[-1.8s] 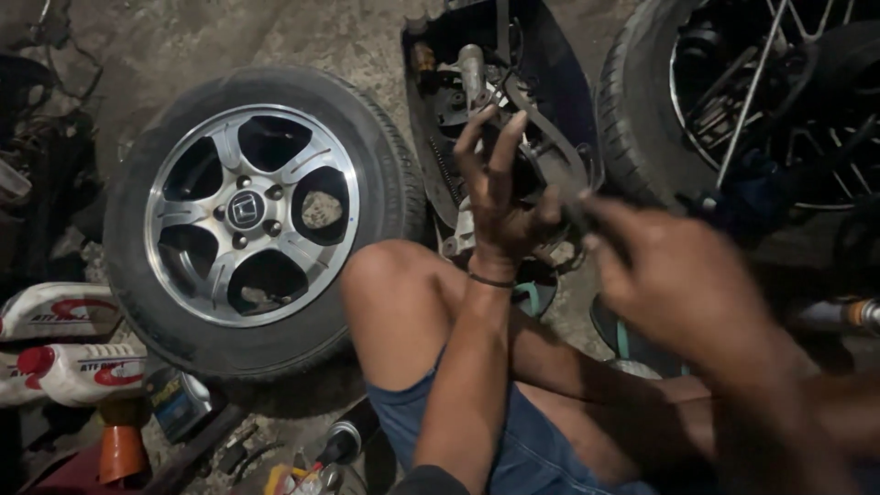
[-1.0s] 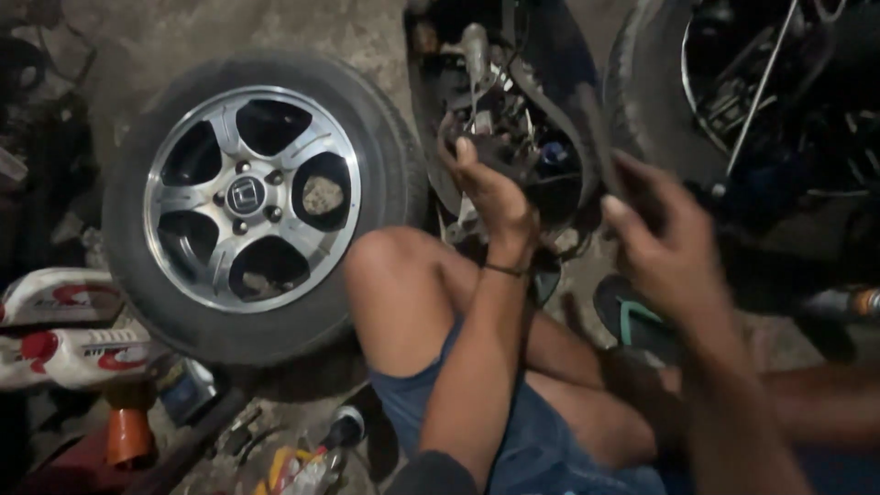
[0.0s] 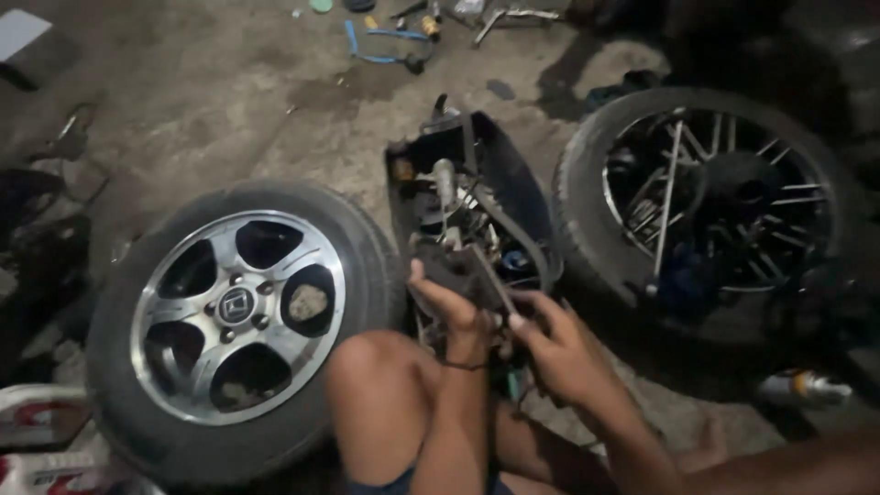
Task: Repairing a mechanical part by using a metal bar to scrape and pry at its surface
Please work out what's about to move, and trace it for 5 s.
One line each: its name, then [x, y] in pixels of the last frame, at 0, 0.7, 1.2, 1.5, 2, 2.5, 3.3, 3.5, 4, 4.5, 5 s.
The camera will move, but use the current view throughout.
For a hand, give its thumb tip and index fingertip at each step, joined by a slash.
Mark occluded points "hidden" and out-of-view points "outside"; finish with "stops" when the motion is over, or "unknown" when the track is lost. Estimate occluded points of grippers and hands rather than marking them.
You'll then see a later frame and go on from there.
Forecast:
flat metal bar: [506, 309] [490, 308] [496, 304] [499, 284] [519, 276] [501, 303] [535, 314] [500, 289] [513, 310] [543, 311] [510, 299]
round dark metal mount plate with studs: [451, 275] [467, 279] [465, 278] [470, 276] [447, 213] [454, 244] [441, 251] [457, 258] [450, 261] [443, 248] [450, 260]
left hand: [410, 257]/[429, 245] [433, 271]/[445, 257] [436, 267]/[459, 244] [441, 263]/[456, 248] [419, 198]/[437, 178] [460, 240]/[436, 216] [430, 237]/[418, 237] [437, 250]/[444, 242] [436, 256]/[439, 246] [438, 245]/[425, 225] [459, 248]/[432, 223]
right hand: [520, 323]/[506, 301] [571, 253]/[547, 276] [519, 300]/[521, 308] [481, 296]/[508, 271] [532, 300]/[522, 270] [507, 331]/[498, 283] [541, 346]/[534, 303] [518, 329]/[506, 285] [521, 341]/[514, 307] [561, 314]/[542, 309] [514, 330]/[507, 283]

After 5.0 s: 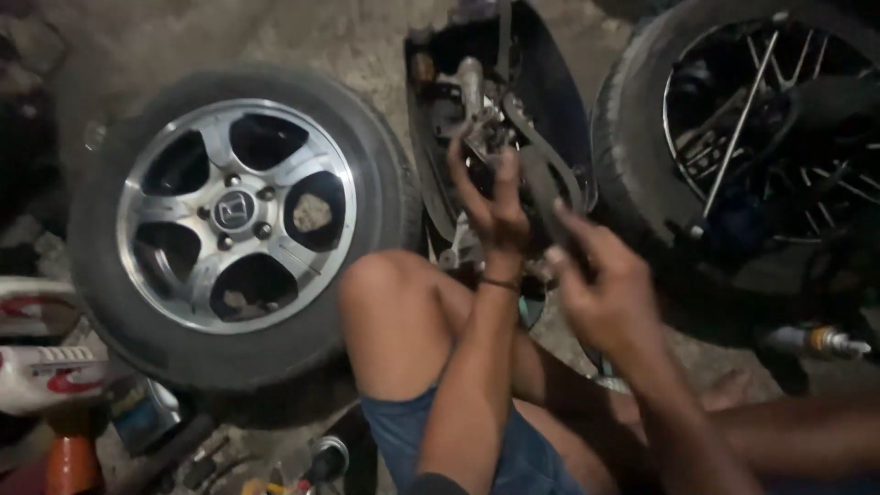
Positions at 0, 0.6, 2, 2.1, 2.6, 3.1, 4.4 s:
flat metal bar: [561, 227] [591, 257] [573, 238] [567, 249] [576, 260] [602, 241] [567, 237]
round dark metal mount plate with studs: [492, 172] [486, 169] [527, 189] [520, 189] [529, 192] [532, 180] [544, 183]
left hand: [506, 159]/[476, 123] [476, 130]/[449, 135] [486, 152]/[524, 152] [484, 154]/[528, 155] [492, 160]/[531, 149] [492, 151]/[544, 140] [476, 151]/[553, 114]
right hand: [559, 263]/[559, 208] [588, 294]/[585, 252] [589, 249]/[584, 211] [578, 253]/[568, 219] [594, 279]/[571, 243] [625, 262]/[607, 224] [582, 277]/[566, 222]

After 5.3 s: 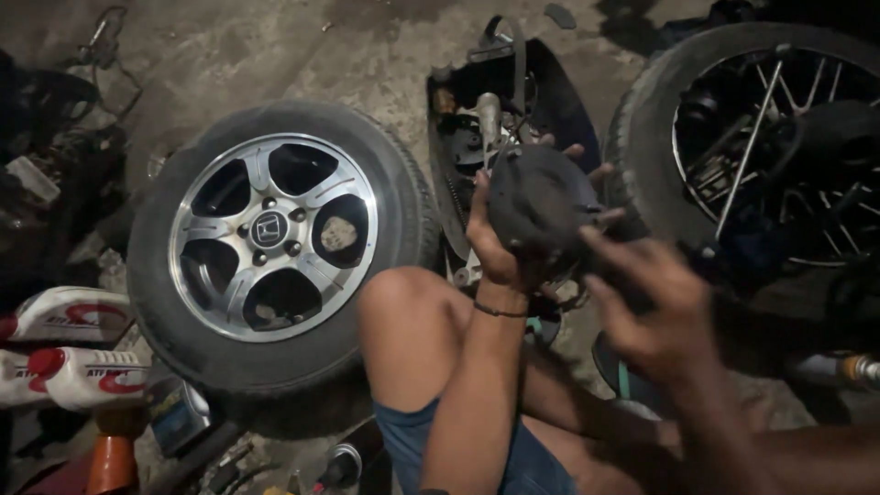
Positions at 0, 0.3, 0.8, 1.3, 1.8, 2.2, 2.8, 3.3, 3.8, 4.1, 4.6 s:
flat metal bar: [588, 247] [598, 257] [603, 250] [613, 231] [569, 244] [590, 218] [610, 251] [563, 235] [567, 215] [560, 226] [564, 219]
round dark metal mount plate with studs: [542, 201] [536, 200] [523, 194] [535, 199] [538, 201] [536, 201] [513, 200] [507, 202] [517, 204] [500, 202] [485, 194]
left hand: [484, 172]/[546, 141] [476, 173]/[529, 147] [463, 168]/[530, 129] [476, 181]/[522, 144] [480, 188]/[519, 157] [479, 184]/[530, 138] [451, 192]/[487, 140] [452, 198]/[492, 134] [462, 211]/[499, 142] [445, 202]/[477, 139] [450, 198]/[476, 137]
right hand: [595, 290]/[587, 233] [615, 301]/[609, 255] [616, 299]/[613, 244] [615, 275]/[618, 227] [577, 284]/[573, 241] [597, 264]/[597, 215] [613, 303]/[617, 249] [572, 286]/[564, 234] [566, 267]/[565, 211] [572, 276]/[568, 226] [580, 277]/[572, 218]

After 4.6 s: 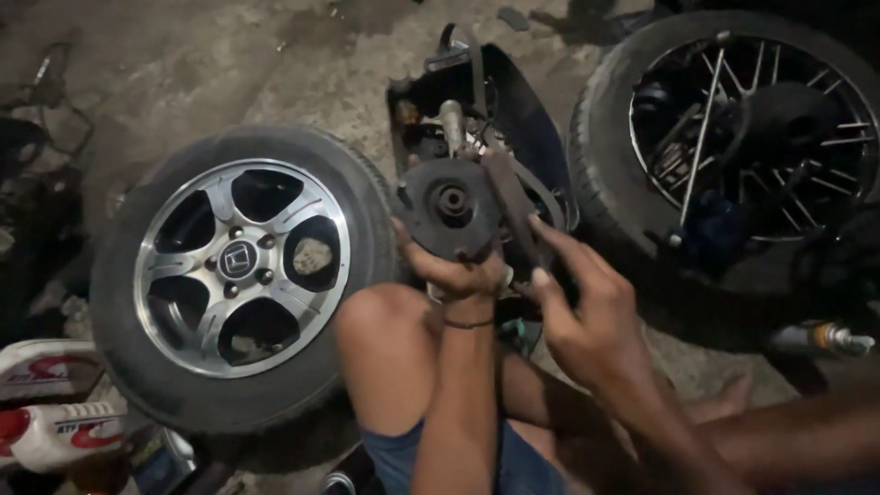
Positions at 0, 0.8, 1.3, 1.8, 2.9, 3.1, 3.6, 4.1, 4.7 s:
flat metal bar: [527, 227] [518, 269] [520, 264] [532, 244] [548, 267] [499, 268] [516, 270] [531, 273] [516, 264]
round dark metal mount plate with studs: [450, 208] [466, 208] [482, 214] [505, 218] [476, 197] [490, 202] [480, 204] [468, 202] [473, 201]
left hand: [415, 215]/[437, 153] [419, 216]/[444, 170] [424, 210]/[475, 172] [438, 199]/[500, 169] [415, 197]/[471, 155] [427, 201]/[481, 164] [427, 206]/[455, 149] [410, 203]/[452, 151] [419, 206]/[449, 157]
right hand: [547, 283]/[534, 225] [548, 324]/[522, 272] [547, 309]/[521, 264] [552, 290]/[532, 245] [574, 319]/[559, 267] [517, 304]/[501, 261] [534, 306]/[519, 268] [551, 312]/[536, 273] [527, 305]/[517, 264]

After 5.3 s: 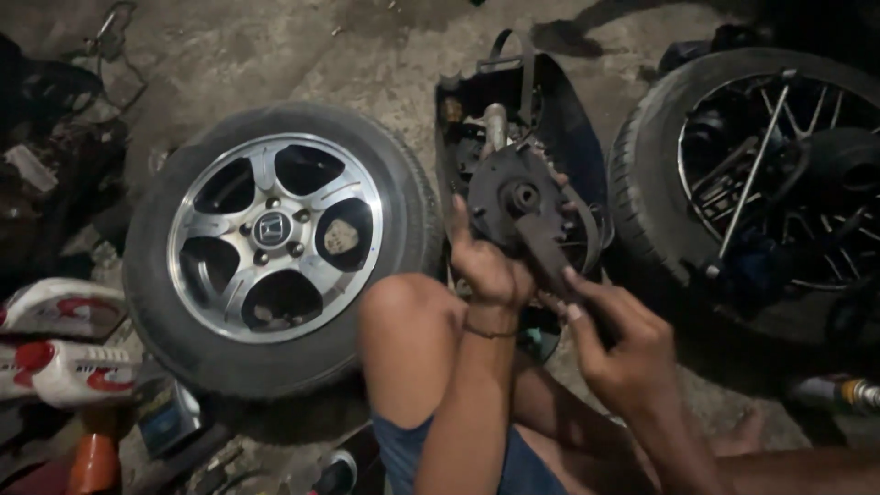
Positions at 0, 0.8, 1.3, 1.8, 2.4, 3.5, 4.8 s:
flat metal bar: [561, 275] [572, 282] [566, 283] [573, 285] [588, 264] [593, 223] [571, 254]
round dark metal mount plate with studs: [516, 199] [513, 204] [507, 204] [513, 206] [501, 204] [502, 209] [504, 215]
left hand: [461, 195]/[507, 148] [459, 203]/[486, 154] [468, 205]/[484, 156] [476, 212]/[486, 158] [456, 218]/[461, 157] [442, 209]/[482, 168] [445, 212]/[481, 178]
right hand: [574, 313]/[572, 280] [581, 321]/[578, 281] [579, 326]/[573, 287] [585, 326]/[583, 288] [592, 315]/[598, 262] [605, 271]/[602, 222] [587, 304]/[580, 258]

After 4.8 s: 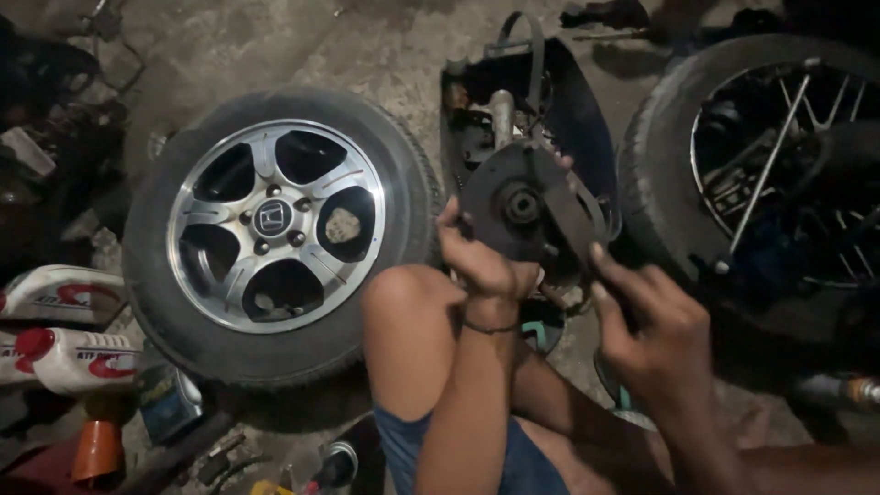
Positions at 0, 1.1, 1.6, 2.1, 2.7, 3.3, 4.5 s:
flat metal bar: [587, 247] [577, 250] [572, 231] [582, 241] [592, 244] [615, 257] [565, 245]
left hand: [454, 202]/[492, 166] [455, 205]/[510, 153] [438, 192]/[498, 140] [463, 199]/[503, 141] [470, 198]/[525, 142] [463, 199]/[522, 143] [503, 205]/[520, 151]
right hand: [603, 299]/[596, 251] [588, 293]/[587, 250] [589, 276]/[584, 235] [597, 285]/[592, 242] [607, 288]/[603, 245] [633, 304]/[631, 256] [570, 298]/[569, 244]

